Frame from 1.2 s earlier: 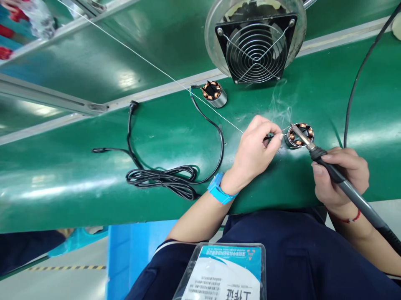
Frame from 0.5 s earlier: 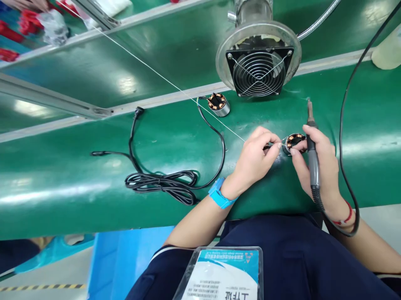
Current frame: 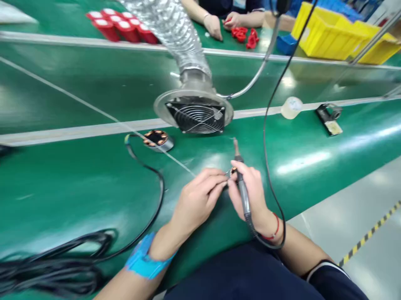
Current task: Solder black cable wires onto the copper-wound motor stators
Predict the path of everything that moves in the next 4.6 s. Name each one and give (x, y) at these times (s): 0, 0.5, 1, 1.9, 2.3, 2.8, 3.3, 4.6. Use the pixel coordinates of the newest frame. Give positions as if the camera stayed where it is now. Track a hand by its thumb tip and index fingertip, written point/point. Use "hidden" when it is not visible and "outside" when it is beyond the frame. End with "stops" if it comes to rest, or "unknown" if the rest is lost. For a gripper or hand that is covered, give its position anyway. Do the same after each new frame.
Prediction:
soldering iron: (242, 185) (246, 185) (259, 187) (267, 213) (265, 208) (257, 189) (252, 189) (251, 184)
copper-wound motor stator: (232, 175) (241, 170) (240, 175) (239, 176) (239, 176) (239, 176) (238, 175) (242, 185)
solder wire: (154, 145) (157, 145) (147, 158) (155, 164) (157, 164) (155, 164) (153, 163) (133, 175)
black power cable: (220, 180) (225, 179) (215, 186) (219, 185) (219, 186) (219, 185) (220, 185) (218, 190)
left hand: (223, 181)/(230, 183) (221, 178)/(226, 181) (222, 184)/(226, 187) (225, 183)/(227, 188) (226, 183)/(227, 187) (226, 182)/(228, 186) (227, 182)/(229, 186) (222, 185)/(218, 190)
right hand: (234, 180)/(231, 163) (237, 186)/(230, 169) (247, 185)/(247, 167) (254, 209)/(255, 204) (252, 205)/(254, 197) (244, 189)/(246, 169) (240, 188)/(238, 171) (236, 192)/(231, 169)

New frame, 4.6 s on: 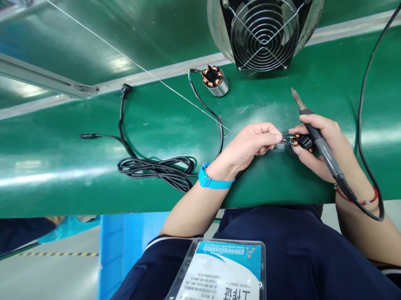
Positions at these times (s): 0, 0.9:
black power cable: (276, 142) (288, 143)
left hand: (282, 138)/(276, 142) (291, 145)/(290, 158)

